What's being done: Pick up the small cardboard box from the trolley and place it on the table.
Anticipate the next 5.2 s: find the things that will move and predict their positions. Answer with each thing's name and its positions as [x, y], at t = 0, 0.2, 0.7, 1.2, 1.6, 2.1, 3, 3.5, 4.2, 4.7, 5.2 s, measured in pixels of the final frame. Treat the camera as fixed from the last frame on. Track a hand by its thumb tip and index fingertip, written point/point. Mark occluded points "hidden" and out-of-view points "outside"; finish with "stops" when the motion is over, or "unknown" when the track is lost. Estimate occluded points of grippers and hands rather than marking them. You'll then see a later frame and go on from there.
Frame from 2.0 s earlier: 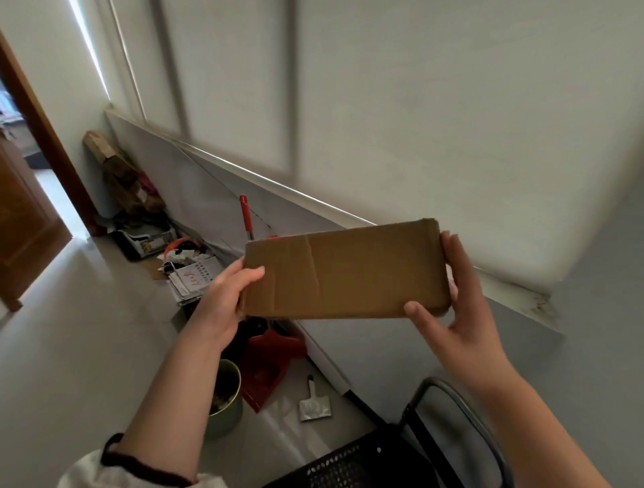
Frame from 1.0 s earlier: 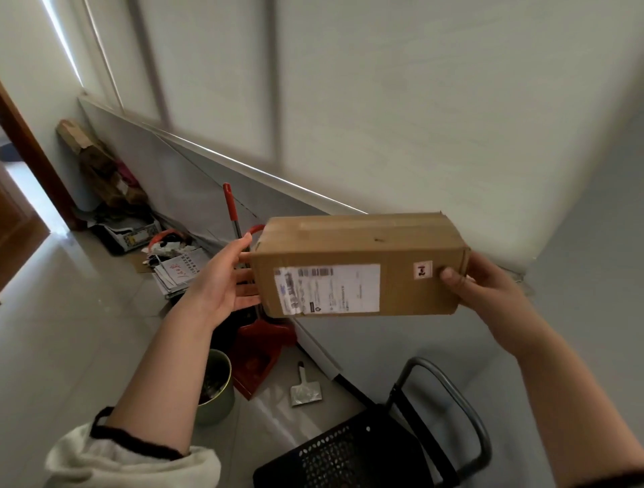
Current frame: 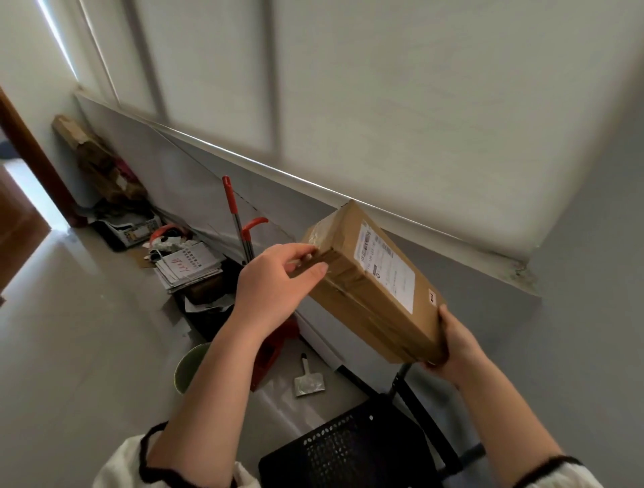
long cardboard box with white label and small red sticker: [374, 285] [377, 279] [387, 309] [440, 447] hidden hidden hidden hidden hidden hidden hidden
left hand: [325, 262]/[316, 243] [307, 251]/[302, 250] [308, 266]/[301, 288] [326, 396]/[327, 416] outside unknown
right hand: [435, 304]/[422, 319] [445, 290]/[441, 303] [472, 300]/[473, 314] [552, 437]/[577, 467] unknown

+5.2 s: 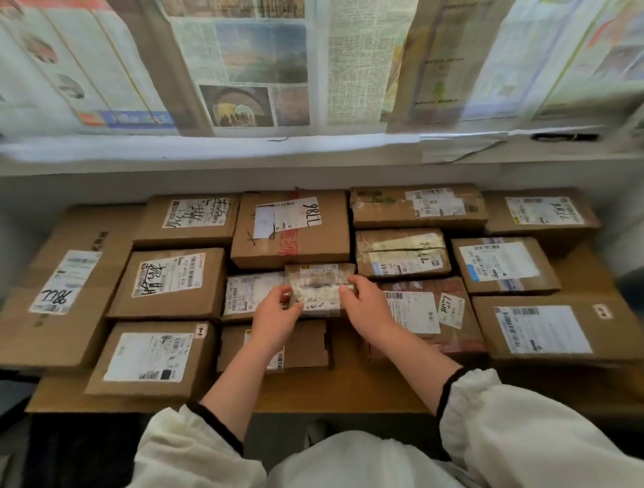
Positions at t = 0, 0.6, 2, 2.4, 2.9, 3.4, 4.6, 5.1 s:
small box wrapped in clear tape: [320, 288] [331, 281] [576, 252] stops
small box covered by a white label: [252, 294] [252, 294] [252, 294] [252, 294] [280, 294] [336, 262] [588, 401] [491, 405]
left hand: [301, 300]/[290, 285] [303, 284]/[294, 259] [561, 278]/[548, 250] [448, 249]/[444, 229] [261, 304]/[235, 295] [295, 270]/[284, 255] [552, 402]/[556, 404] [460, 409]/[460, 409]
right hand: [340, 284]/[345, 273] [383, 256]/[373, 256] [620, 239]/[599, 246] [470, 253]/[454, 238] [302, 297]/[298, 303] [373, 258]/[365, 262] outside/[638, 405] [538, 413]/[539, 410]

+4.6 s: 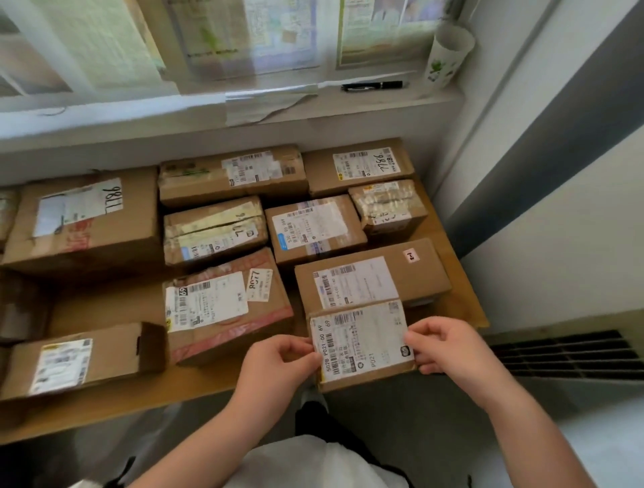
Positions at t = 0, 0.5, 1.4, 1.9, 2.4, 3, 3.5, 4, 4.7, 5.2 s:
long cardboard box with white label and small red sticker: [372, 279] [372, 279] [372, 279] [372, 279] [372, 279] [372, 279] [370, 279] [187, 194] [38, 270] [40, 268]
small box covered by a white label: [361, 343] [300, 359] [286, 364] stops
left hand: [321, 353]/[322, 354] [249, 378]/[249, 378] [196, 338]/[201, 328] [287, 225]/[276, 220] [300, 217]/[285, 218] [294, 220]/[286, 214] [313, 274]/[306, 268] outside outside outside
right hand: [401, 335]/[398, 338] [325, 364]/[326, 361] [347, 250]/[341, 249] [351, 220]/[367, 222] [356, 221]/[365, 214] [354, 226]/[362, 216] [428, 254]/[436, 263] [308, 139]/[307, 160] [120, 236]/[130, 242] [136, 240]/[128, 246]

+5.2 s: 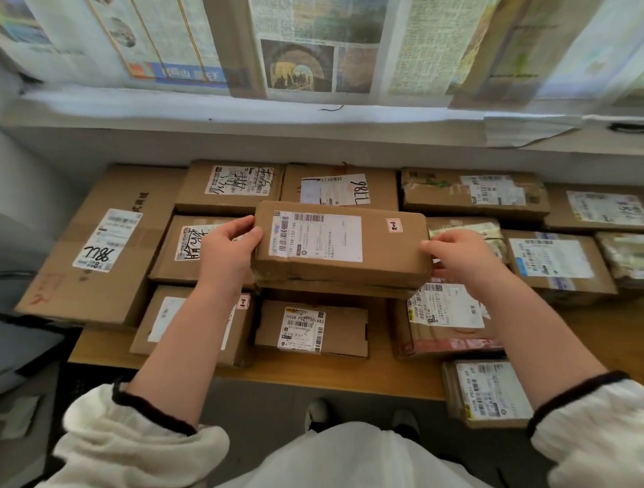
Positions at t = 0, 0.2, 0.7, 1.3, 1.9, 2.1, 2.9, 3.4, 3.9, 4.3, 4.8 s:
long cardboard box with white label and small red sticker: [340, 247] [333, 249] [334, 258] [330, 273] stops
cardboard box with red tape: [448, 317] [448, 317] [448, 317] [448, 317] [448, 317] [448, 317] [465, 312] [458, 308] [459, 306] [535, 285] outside
left hand: [257, 227]/[250, 212] [253, 227]/[247, 210] [257, 243]/[252, 229] [264, 259]/[259, 247] [382, 237]/[385, 227] [415, 240]/[418, 242] [421, 330]/[412, 326] [414, 332]/[396, 321] [421, 333]/[404, 323] [501, 314]/[480, 299] outside/[640, 368]
right hand: [420, 241]/[420, 246] [413, 253]/[410, 255] [408, 255]/[407, 257] [395, 271]/[403, 260] [506, 239]/[507, 240] [502, 250]/[500, 255] [522, 326]/[521, 336] [518, 329]/[508, 336] [531, 332]/[514, 324] [643, 295]/[634, 304] outside

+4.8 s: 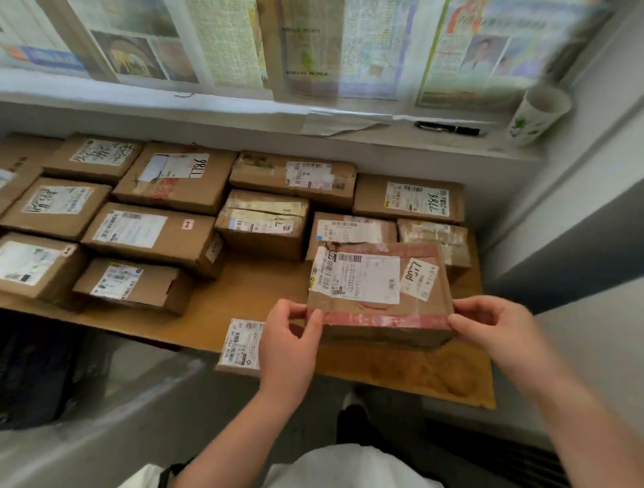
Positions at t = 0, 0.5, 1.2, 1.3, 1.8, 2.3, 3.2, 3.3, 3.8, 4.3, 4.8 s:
small box wrapped in clear tape: [436, 241] [436, 241] [436, 241] [436, 241] [436, 241] [436, 241] [436, 241] [433, 247] [441, 231] [260, 259] [263, 280]
small box covered by a white label: [243, 346] [243, 346] [259, 349] [259, 350] [239, 297] [232, 273] [225, 271] stops
cardboard box with red tape: [379, 290] [360, 335] stops
left hand: [320, 309]/[312, 313] [308, 362]/[307, 357] [230, 345]/[225, 361] [233, 350]/[226, 367] [204, 294]/[199, 294] [205, 281]/[202, 285] [391, 228]/[394, 220] [402, 234]/[403, 224] [407, 217]/[408, 207] [218, 259]/[211, 243] [245, 304]/[221, 304]
right hand: [441, 316]/[442, 306] [413, 370]/[416, 357] [244, 314]/[252, 305] [252, 324]/[260, 331] [250, 301]/[253, 288] [244, 288]/[238, 285] [477, 234]/[468, 240] [472, 248]/[464, 254] [483, 227]/[468, 235] [297, 252]/[295, 268] [278, 242]/[273, 241]

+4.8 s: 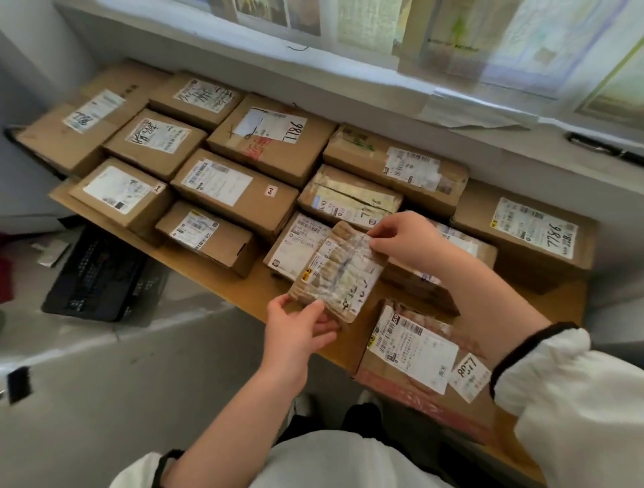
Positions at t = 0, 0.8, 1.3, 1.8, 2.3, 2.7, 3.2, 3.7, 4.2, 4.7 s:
cardboard box with red tape: [428, 367] [428, 367] [428, 367] [428, 367] [428, 367] [428, 367] [422, 359] [412, 367] [416, 330] [415, 322]
cardboard box with blue-and-white label: [455, 252] [455, 252] [446, 251] [449, 256] [436, 252] stops
left hand: [321, 297]/[294, 288] [330, 291]/[311, 283] [326, 292]/[304, 285] [332, 285]/[307, 280] [332, 286]/[306, 280] [337, 291]/[330, 279] [371, 333]/[368, 322] [354, 364]/[352, 340] [354, 336]/[350, 320] [351, 330]/[349, 322]
right hand: [367, 239]/[362, 236] [374, 240]/[372, 232] [427, 285]/[415, 241] [441, 286]/[421, 246] [429, 280]/[408, 239] [486, 263]/[485, 235] [495, 349]/[498, 340] [466, 416]/[471, 398] [470, 376]/[481, 354] [471, 374]/[479, 354]

